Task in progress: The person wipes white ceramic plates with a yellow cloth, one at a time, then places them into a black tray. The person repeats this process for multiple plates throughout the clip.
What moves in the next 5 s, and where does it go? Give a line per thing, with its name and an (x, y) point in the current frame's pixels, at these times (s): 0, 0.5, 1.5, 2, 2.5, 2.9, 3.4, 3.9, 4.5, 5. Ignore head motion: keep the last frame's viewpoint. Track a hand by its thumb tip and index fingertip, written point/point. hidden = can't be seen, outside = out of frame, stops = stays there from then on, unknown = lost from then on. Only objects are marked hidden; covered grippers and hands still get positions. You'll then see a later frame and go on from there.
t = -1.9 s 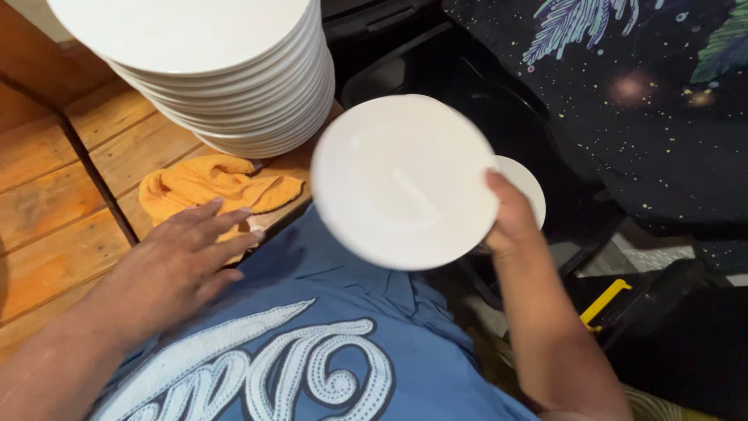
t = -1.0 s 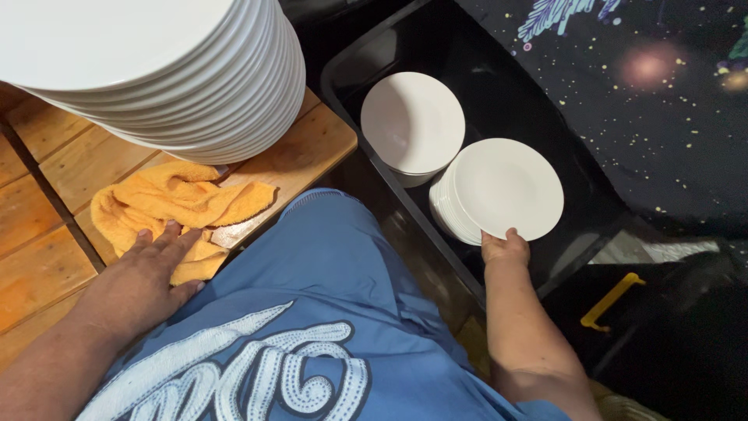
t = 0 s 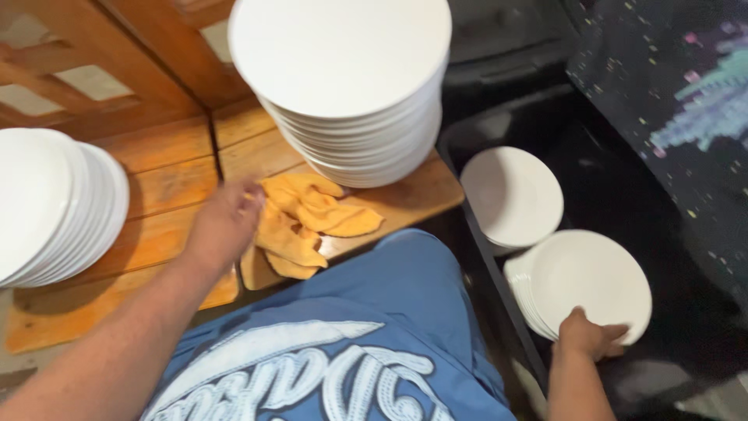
white ceramic plate: (590, 288) (558, 283) stops
white ceramic plate: (339, 42) (340, 40) (159, 237) (230, 230) (220, 228) (210, 230) (210, 224) (213, 225) stops
yellow cloth: (306, 220) (306, 220) (329, 202) (345, 202) (295, 223) (286, 190) (240, 223) (280, 230) (246, 203) (322, 197)
left hand: (262, 199)/(257, 174) (266, 58)/(266, 59) (70, 255)/(91, 234) (169, 244)/(182, 233) (181, 259)/(163, 240) (209, 301)/(150, 232) (212, 299)/(146, 229) (216, 302)/(154, 232) (214, 304)/(157, 232) (211, 303)/(163, 234)
right hand: (580, 313)/(626, 326) (408, 258)/(406, 228) (273, 252)/(263, 222) (313, 211)/(319, 191) (261, 260)/(252, 229) (243, 220)/(236, 183) (200, 270)/(191, 240) (248, 273)/(246, 247) (207, 238)/(203, 214) (278, 224)/(276, 190)

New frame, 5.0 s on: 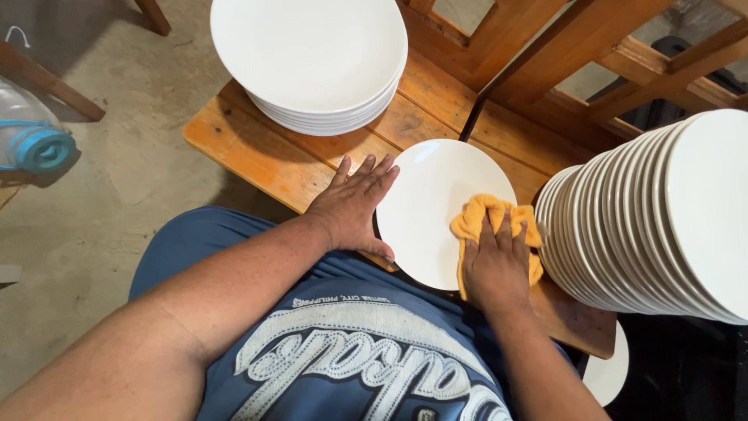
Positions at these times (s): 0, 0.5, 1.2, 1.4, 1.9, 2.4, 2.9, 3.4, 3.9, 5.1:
white ceramic plate: (446, 214) (450, 217) (447, 215) (447, 213) (452, 217) (458, 231) (466, 236) (445, 211) (490, 216) (524, 296)
yellow cloth: (496, 237) (457, 177) (651, 342) (532, 301) (477, 229) (462, 169) (444, 255) (534, 288) (565, 330) (639, 332)
left hand: (392, 268)/(394, 168) (393, 267)/(393, 164) (393, 265)/(395, 168) (393, 264)/(396, 168) (393, 269)/(396, 170) (394, 273)/(402, 170) (399, 276)/(406, 173) (404, 287)/(443, 228) (451, 254)/(488, 228) (488, 332)/(498, 294)
right hand: (467, 239)/(488, 210) (410, 188)/(431, 156) (522, 302)/(526, 288) (523, 286)/(525, 268) (450, 246)/(463, 209) (417, 178)/(447, 141) (418, 280)/(421, 248) (532, 280)/(515, 263) (568, 304)/(540, 274) (535, 301)/(580, 275)

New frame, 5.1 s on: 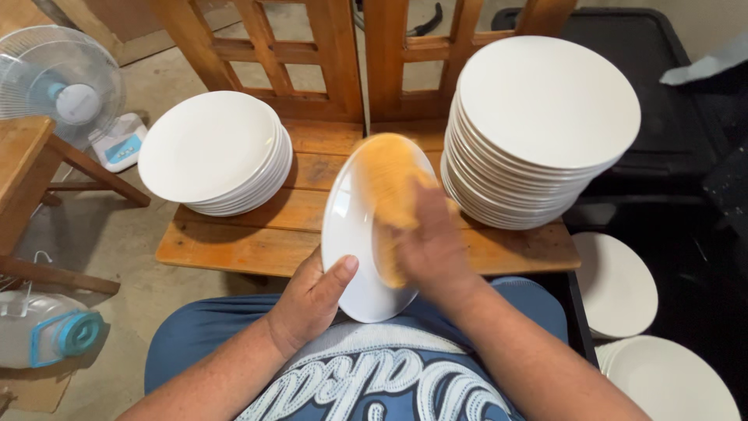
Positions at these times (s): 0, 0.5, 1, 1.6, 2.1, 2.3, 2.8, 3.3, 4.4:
white ceramic plate: (376, 229) (346, 224) (354, 235) (330, 222) (352, 239) (350, 240) (354, 206) (434, 300) (660, 398)
yellow cloth: (395, 199) (422, 221) (354, 212) (420, 246) (383, 201) (407, 202) (411, 237) (399, 204) (399, 204)
left hand: (352, 264)/(369, 241) (293, 233)/(323, 208) (283, 219)/(331, 203) (260, 220)/(296, 205) (331, 242)/(349, 229) (333, 246)/(352, 230) (349, 268)/(356, 234) (379, 336)/(440, 336) (397, 275)/(417, 232)
right hand: (393, 230)/(407, 195) (423, 222)/(426, 203) (345, 241)/(337, 207) (430, 250)/(424, 228) (389, 215)/(388, 198) (413, 201)/(419, 183) (423, 198)/(413, 196) (526, 257)/(484, 268) outside

